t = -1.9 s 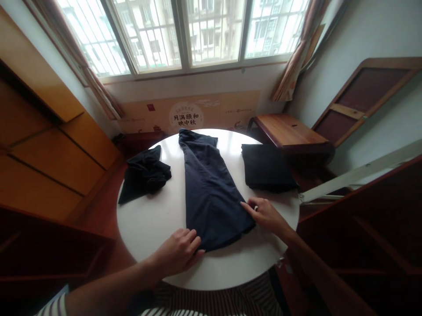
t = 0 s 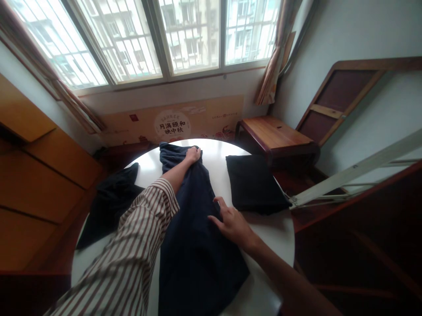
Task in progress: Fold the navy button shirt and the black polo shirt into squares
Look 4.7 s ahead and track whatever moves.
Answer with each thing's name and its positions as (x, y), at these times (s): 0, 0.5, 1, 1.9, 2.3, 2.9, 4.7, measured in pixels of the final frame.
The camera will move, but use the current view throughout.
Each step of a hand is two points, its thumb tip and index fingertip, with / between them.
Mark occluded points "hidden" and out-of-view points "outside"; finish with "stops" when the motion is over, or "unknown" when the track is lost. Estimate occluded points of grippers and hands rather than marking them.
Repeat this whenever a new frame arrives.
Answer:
navy garment: (194, 219) (199, 227) (194, 218) (199, 198) (199, 204) (198, 203) (166, 282)
left hand: (200, 148)/(197, 151) (194, 183)/(197, 173) (196, 178)/(197, 169) (200, 156)/(198, 150) (182, 155)/(185, 151) (180, 161)/(178, 154) outside
right hand: (213, 217)/(214, 200) (225, 224)/(222, 209) (185, 300)/(171, 259) (163, 247)/(160, 231) (162, 250)/(155, 239) (178, 275)/(167, 238) outside

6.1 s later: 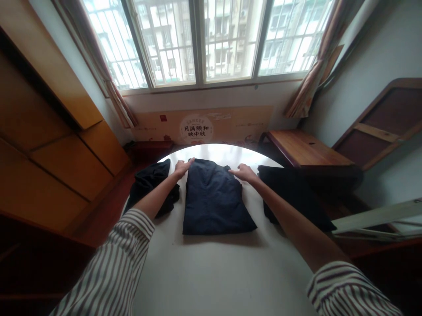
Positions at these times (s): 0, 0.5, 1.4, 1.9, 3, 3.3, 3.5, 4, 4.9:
navy garment: (215, 198) (215, 193) (226, 233) (222, 220) (225, 224) (226, 229) (227, 249) (227, 259) (225, 253)
left hand: (194, 160)/(188, 164) (202, 156)/(198, 155) (192, 238)/(212, 235) (214, 186)/(215, 178) (208, 181)/(205, 177) (200, 188)/(203, 182) (189, 239)/(201, 239) (194, 292)/(203, 296) (198, 243)/(198, 228)
right hand: (228, 172)/(234, 171) (229, 178)/(234, 177) (235, 211)/(224, 202) (215, 249)/(206, 229) (239, 183)/(238, 175) (250, 189)/(244, 183) (268, 245)/(250, 240) (281, 282)/(258, 277) (246, 231)/(237, 216)

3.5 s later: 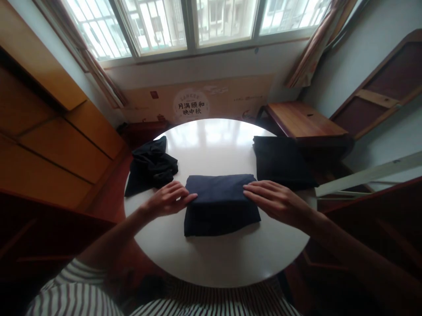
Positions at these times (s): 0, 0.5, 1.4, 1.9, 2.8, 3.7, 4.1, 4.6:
navy garment: (222, 205) (222, 214) (221, 209) (210, 176) (215, 185) stops
left hand: (188, 200)/(199, 198) (195, 238)/(202, 239) (197, 204)/(197, 193) (191, 185)/(200, 182) (206, 180)/(201, 169) (225, 176)/(226, 168) (194, 174)/(194, 166) (193, 173)/(193, 166)
right hand: (257, 199)/(242, 197) (266, 226)/(247, 224) (239, 192)/(232, 182) (242, 182)/(223, 179) (233, 174)/(231, 164) (239, 183)/(238, 174) (218, 179)/(220, 167) (219, 175)/(222, 167)

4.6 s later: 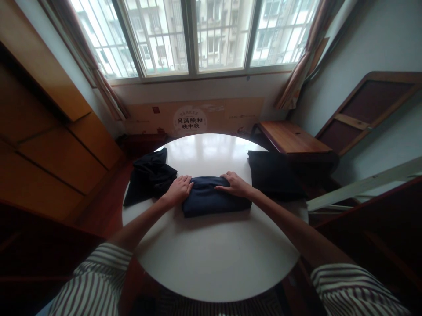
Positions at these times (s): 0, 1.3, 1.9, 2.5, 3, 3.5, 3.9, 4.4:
navy garment: (213, 197) (215, 202) (217, 203) (278, 172) (278, 174) (275, 172) (281, 167) (274, 176)
left hand: (192, 184)/(192, 178) (200, 201)/(192, 200) (210, 190)/(209, 184) (271, 170)/(263, 167) (274, 179)/(256, 164) (270, 199)/(278, 186) (288, 192)/(286, 176) (285, 208)/(290, 193)
right hand: (216, 186)/(219, 179) (242, 193)/(230, 190) (228, 190)/(227, 179) (278, 155)/(278, 149) (274, 155)/(269, 147) (255, 155)/(251, 151) (277, 148)/(270, 144) (255, 162)/(257, 156)

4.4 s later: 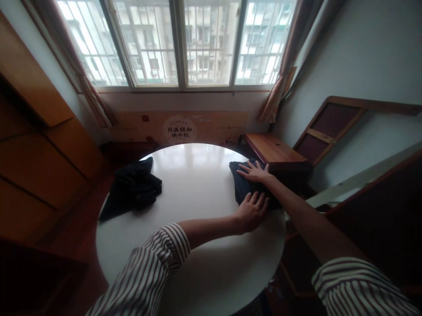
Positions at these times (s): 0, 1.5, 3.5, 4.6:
black polo shirt: (133, 187) (194, 196) hidden (194, 209)
left hand: (264, 215)/(268, 201) (190, 187)/(188, 183) unknown
right hand: (239, 171)/(240, 165) (210, 184)/(203, 182) (210, 189)/(209, 193) (206, 192)/(205, 187)

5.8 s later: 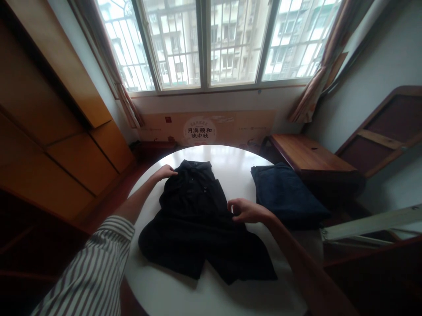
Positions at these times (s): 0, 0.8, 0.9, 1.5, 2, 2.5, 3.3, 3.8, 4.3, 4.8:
black polo shirt: (201, 222) (208, 219) (209, 219) (204, 215) (213, 209) (207, 205) (206, 229) (210, 212) (215, 217) (211, 209)
left hand: (178, 169)/(176, 165) (204, 176)/(203, 169) (206, 173)/(206, 168) (207, 195)/(199, 180) (212, 185)/(211, 181) (177, 255)/(186, 253) (203, 178)/(203, 171) (206, 167)/(200, 161) (204, 165)/(199, 160) (171, 164)/(170, 162)
right hand: (235, 220)/(230, 215) (246, 186)/(236, 181) (257, 181)/(250, 173) (210, 227)/(208, 204) (222, 201)/(220, 190) (245, 255)/(234, 253) (211, 178)/(214, 170) (212, 165)/(215, 160) (196, 188)/(198, 185) unknown

